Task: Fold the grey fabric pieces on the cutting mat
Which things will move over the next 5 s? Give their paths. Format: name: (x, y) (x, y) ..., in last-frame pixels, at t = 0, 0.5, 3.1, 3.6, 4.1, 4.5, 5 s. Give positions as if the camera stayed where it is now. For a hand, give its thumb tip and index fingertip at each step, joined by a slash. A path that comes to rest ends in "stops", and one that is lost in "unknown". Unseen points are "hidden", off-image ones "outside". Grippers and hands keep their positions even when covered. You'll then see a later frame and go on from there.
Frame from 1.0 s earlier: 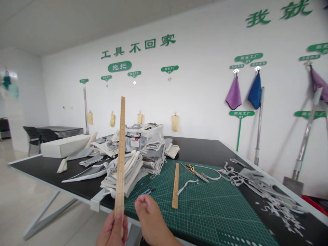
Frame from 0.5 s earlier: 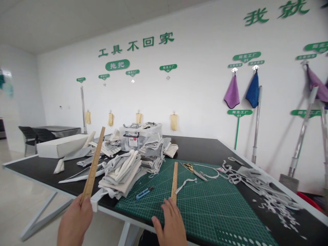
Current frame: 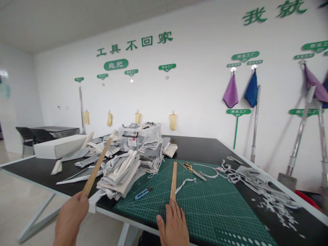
wooden ruler: (97, 168) (95, 167) hidden hidden (100, 165) (101, 164) (101, 162)

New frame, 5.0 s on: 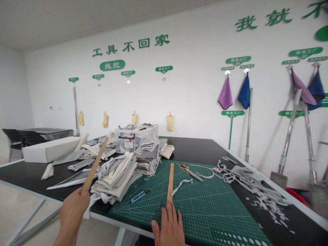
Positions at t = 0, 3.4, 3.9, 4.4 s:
wooden ruler: (95, 165) (59, 188) (62, 185) (65, 183)
left hand: (87, 189)/(88, 190) (52, 218)/(49, 213) unknown

